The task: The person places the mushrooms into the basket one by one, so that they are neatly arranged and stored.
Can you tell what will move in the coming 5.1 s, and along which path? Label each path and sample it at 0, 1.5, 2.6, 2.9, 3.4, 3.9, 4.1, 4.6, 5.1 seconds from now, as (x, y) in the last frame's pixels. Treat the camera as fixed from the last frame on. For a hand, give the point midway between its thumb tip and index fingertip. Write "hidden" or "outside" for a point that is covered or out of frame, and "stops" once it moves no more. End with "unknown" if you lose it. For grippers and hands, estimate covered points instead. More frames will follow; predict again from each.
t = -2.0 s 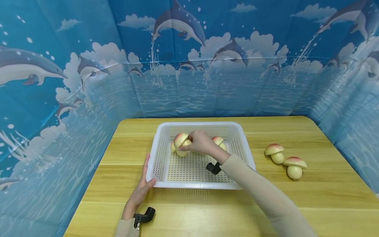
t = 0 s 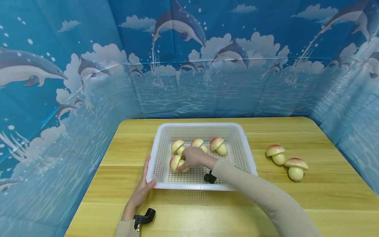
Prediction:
red-capped yellow toy mushroom: (277, 153) (277, 153) (277, 153) (277, 153) (277, 153) (276, 153) (274, 153) (267, 148) (265, 149)
right hand: (188, 168) (196, 167) (266, 129) (281, 138) (287, 150) (286, 155) (283, 154) (276, 154) (274, 154)

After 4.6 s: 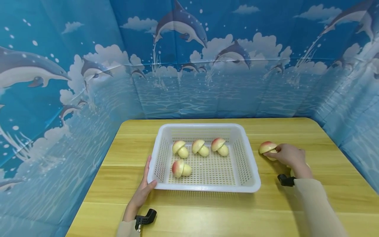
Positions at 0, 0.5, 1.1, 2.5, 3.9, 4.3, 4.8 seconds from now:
red-capped yellow toy mushroom: (269, 149) (267, 150) (265, 147) (247, 133) (217, 139) (210, 145) (206, 149)
right hand: (278, 156) (275, 156) (274, 153) (255, 141) (228, 146) (220, 151) (217, 155)

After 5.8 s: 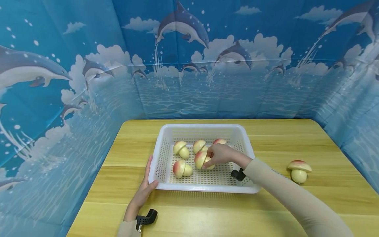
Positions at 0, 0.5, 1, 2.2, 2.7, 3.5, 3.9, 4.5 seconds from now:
right hand: (214, 164) (213, 166) (213, 167) (216, 167) (216, 169) (217, 168) (221, 161) (246, 140)

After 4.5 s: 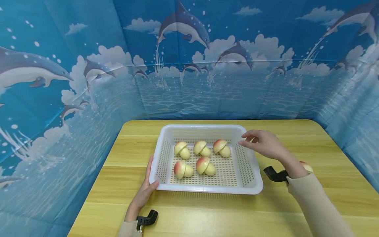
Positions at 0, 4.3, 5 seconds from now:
red-capped yellow toy mushroom: (306, 167) (294, 170) (293, 167)
right hand: (247, 141) (301, 178) (299, 175)

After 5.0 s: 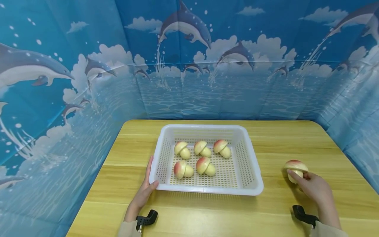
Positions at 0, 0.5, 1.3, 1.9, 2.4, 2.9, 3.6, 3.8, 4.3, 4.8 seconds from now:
red-capped yellow toy mushroom: (296, 169) (295, 164) (284, 152) (268, 144) (259, 141) (254, 138) (239, 141) (235, 143) (227, 148) (224, 149)
right hand: (301, 177) (301, 173) (289, 160) (273, 152) (265, 150) (260, 148) (247, 150) (244, 152) (238, 155) (234, 155)

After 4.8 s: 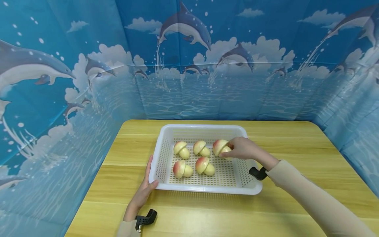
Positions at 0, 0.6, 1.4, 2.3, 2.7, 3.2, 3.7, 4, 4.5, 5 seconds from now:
red-capped yellow toy mushroom: (223, 149) (219, 152) (216, 160) stops
right hand: (233, 155) (229, 159) (226, 163) (226, 165) stops

